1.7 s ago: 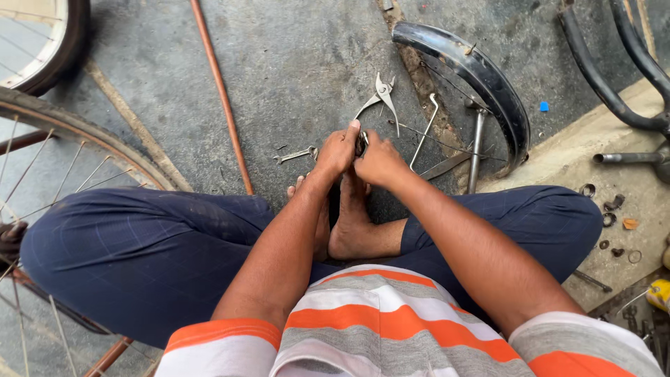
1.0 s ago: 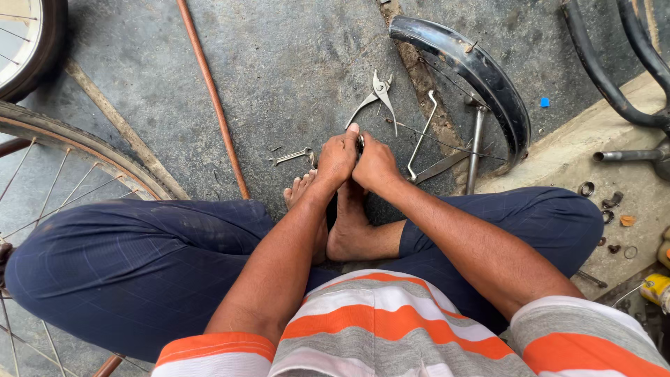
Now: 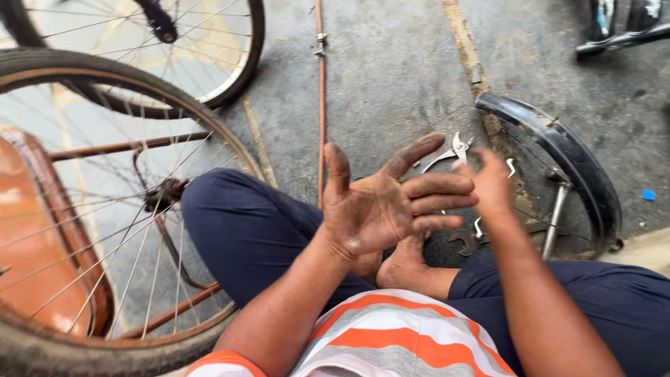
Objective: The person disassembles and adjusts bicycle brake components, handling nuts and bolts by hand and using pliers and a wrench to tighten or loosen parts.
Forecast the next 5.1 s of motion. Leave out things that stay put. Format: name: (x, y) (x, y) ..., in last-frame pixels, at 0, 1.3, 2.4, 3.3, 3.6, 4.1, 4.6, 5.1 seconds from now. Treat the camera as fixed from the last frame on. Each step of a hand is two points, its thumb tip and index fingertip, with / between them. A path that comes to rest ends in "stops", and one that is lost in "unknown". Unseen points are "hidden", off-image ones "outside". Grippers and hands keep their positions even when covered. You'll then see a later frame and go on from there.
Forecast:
left hand: (322, 142)/(439, 140) (372, 191)/(462, 305) (368, 176)/(482, 264) (365, 171)/(484, 233) (364, 171)/(484, 234) (370, 180)/(485, 266) (367, 174)/(489, 251) (365, 184)/(473, 262)
right hand: (458, 163)/(474, 150) (368, 234)/(358, 185) (375, 187)/(366, 180) (379, 209)/(366, 175) (388, 210)/(370, 175) (377, 222)/(370, 184) (383, 200)/(370, 178) (383, 216)/(368, 181)

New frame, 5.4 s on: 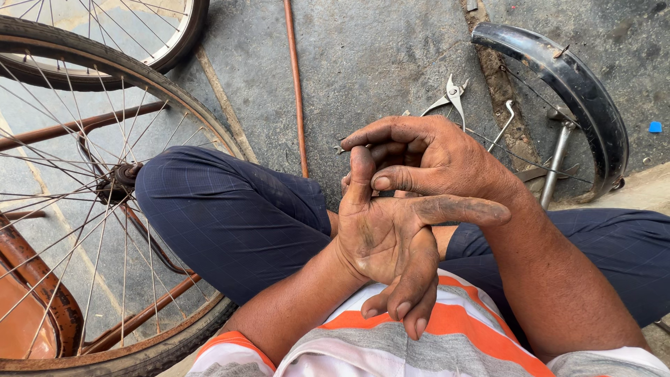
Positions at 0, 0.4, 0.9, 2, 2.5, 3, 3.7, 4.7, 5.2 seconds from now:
silver slip-joint pliers: (452, 95) (452, 95) (452, 95) (452, 95) (452, 95) (442, 86) (483, 72) (422, 163) (421, 150)
small steel wrench: hidden hidden hidden hidden (452, 157) (452, 157) (452, 157) (434, 144) (430, 131)
black bicycle brake caliper: hidden hidden hidden hidden (408, 149) (408, 149) (408, 149) (404, 158) (393, 151)
left hand: (348, 142)/(493, 215) (346, 145)/(490, 221) (343, 146)/(483, 209) (347, 148)/(485, 204) (413, 165)/(442, 207) (481, 266)/(490, 255) (441, 145)/(403, 110) (414, 178)/(393, 179) (413, 165)/(400, 160)
right hand: (373, 185)/(351, 147) (372, 181)/(350, 146) (375, 181)/(348, 148) (372, 184)/(347, 149) (508, 64)/(498, 72) (442, 89)/(473, 83) (463, 73)/(468, 59) (434, 157)/(432, 157) (428, 142)/(423, 148)

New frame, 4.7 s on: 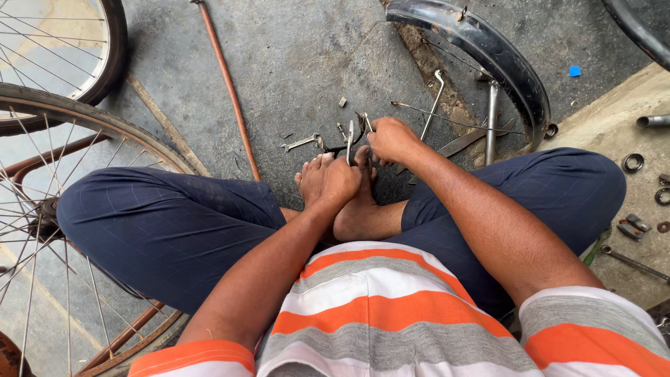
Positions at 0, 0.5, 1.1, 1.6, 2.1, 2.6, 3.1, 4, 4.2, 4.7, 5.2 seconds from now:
silver slip-joint pliers: (350, 143) (349, 131) (351, 130) (347, 124) (346, 127) (349, 127) (342, 133) (332, 115) (333, 113) (340, 124) (337, 123)
small steel wrench: (368, 124) (362, 112) (368, 116) (363, 110) (362, 114) (363, 115) hidden hidden hidden (381, 108) (365, 103)
black bicycle brake caliper: (343, 142) (334, 138) (331, 139) (328, 141) (329, 139) (335, 134) (331, 142) (339, 128) (335, 129) (350, 131) (345, 134)
left hand: (355, 160)/(339, 165) (355, 148)/(344, 145) (357, 149)/(343, 140) (356, 151)/(347, 145) (357, 153)/(349, 148) (357, 156)/(349, 135) (353, 154)/(349, 142) (349, 154)/(348, 145) (349, 148)/(348, 151) (363, 147)/(356, 144) (361, 150)/(355, 151)
right hand: (371, 136)/(372, 137) (364, 124)/(362, 130) (357, 125)/(362, 124) (341, 109)/(351, 121) (342, 110)/(357, 122) (338, 120)/(357, 113) (335, 111)/(352, 114) (345, 114)/(350, 99) (353, 113)/(359, 97) (389, 121)/(391, 109) (373, 111)/(371, 103)

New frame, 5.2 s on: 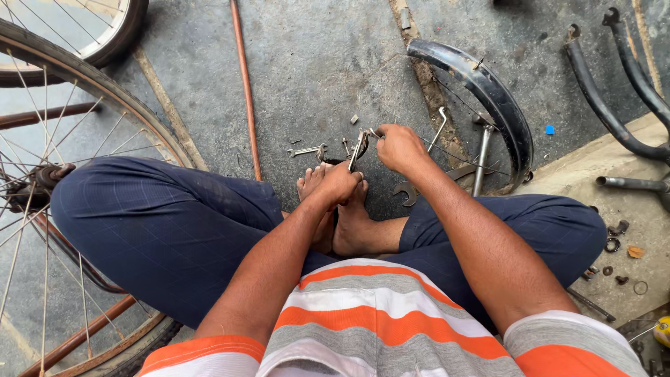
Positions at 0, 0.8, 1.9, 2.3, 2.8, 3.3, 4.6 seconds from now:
small steel wrench: (376, 134) (372, 134) (391, 125) (398, 121) (379, 123) hidden (387, 130)
black bicycle brake caliper: (348, 157) (345, 154) (347, 147) (350, 147) (350, 146) (348, 149) (366, 134)
left hand: (360, 176)/(352, 174) (361, 169)/(355, 170) (368, 164)/(360, 175) (366, 164)/(362, 176) (368, 162)/(360, 176) (370, 166)/(361, 178) (341, 123)/(364, 163)
right hand: (381, 143)/(379, 134) (377, 147)/(380, 138) (370, 140)/(372, 123) (401, 136)/(403, 126) (387, 126)/(399, 139) (381, 136)/(386, 136) (385, 142)/(386, 148)

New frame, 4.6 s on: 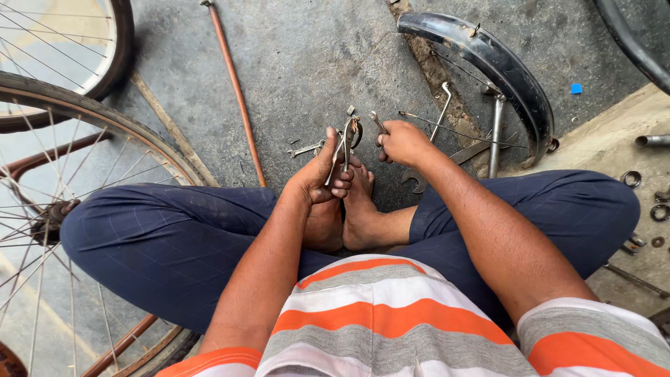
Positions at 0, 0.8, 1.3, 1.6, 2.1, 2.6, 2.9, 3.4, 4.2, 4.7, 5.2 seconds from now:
silver slip-joint pliers: (341, 148) (317, 149) (317, 149) (333, 135) (337, 131) (308, 143) (331, 158) (332, 158) (327, 157) (328, 150) (337, 149)
small steel wrench: (380, 125) (400, 132) (396, 115) (390, 116) (378, 115) (369, 114) (353, 123) (353, 124) (354, 127) (357, 124) (377, 115)
black bicycle brake caliper: (355, 134) (351, 140) (349, 143) (349, 143) (349, 143) (349, 143) (340, 148) (336, 147) (332, 150) stops
left hand: (327, 126)/(358, 164) (223, 128)/(390, 136) (246, 126)/(317, 81) (340, 148)/(320, 137) (335, 148)/(328, 145) (317, 158)/(313, 177) (341, 181)/(337, 179) (336, 175)/(334, 168) (333, 174)/(343, 175) (331, 162)/(337, 175) (345, 162)/(336, 178)
right hand: (379, 138)/(382, 144) (397, 127)/(398, 131) (397, 129)/(400, 132) (390, 130)/(395, 129) (387, 130)/(378, 133) (367, 125)/(358, 118) (350, 134)/(343, 121) (350, 137)/(341, 122) (354, 135)/(345, 121) (357, 135)/(347, 121) (375, 127)/(377, 119)

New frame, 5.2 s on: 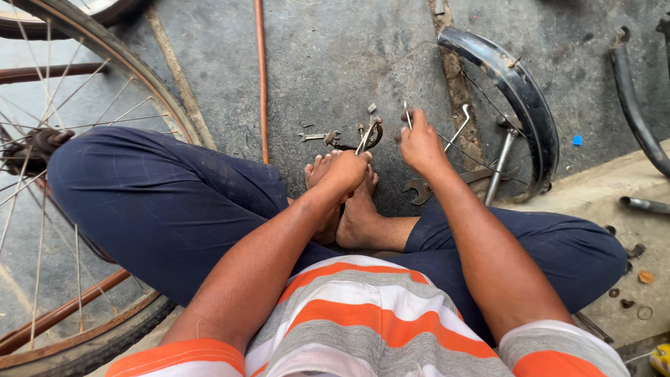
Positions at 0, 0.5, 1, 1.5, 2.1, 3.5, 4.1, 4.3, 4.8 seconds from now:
small steel wrench: (408, 117) (389, 123) (378, 121) hidden hidden hidden (382, 124) hidden hidden
black bicycle brake caliper: (366, 142) (364, 141) (361, 137) (366, 136) (368, 129) (357, 135) (360, 135) (363, 141) (356, 142)
left hand: (369, 155)/(352, 169) (368, 183)/(345, 152) (369, 178)/(351, 156) (368, 178)/(355, 163) (364, 173)/(355, 169) (365, 151)/(355, 170) (370, 151)/(360, 169) (371, 149)/(362, 168) (382, 172)/(377, 178)
right hand: (404, 129)/(406, 122) (394, 134)/(390, 123) (381, 141)/(386, 115) (382, 152)/(390, 136) (380, 108)/(380, 108) (382, 104)/(384, 103) (387, 131)/(386, 120) (382, 132)/(385, 129) (399, 131)/(410, 142)

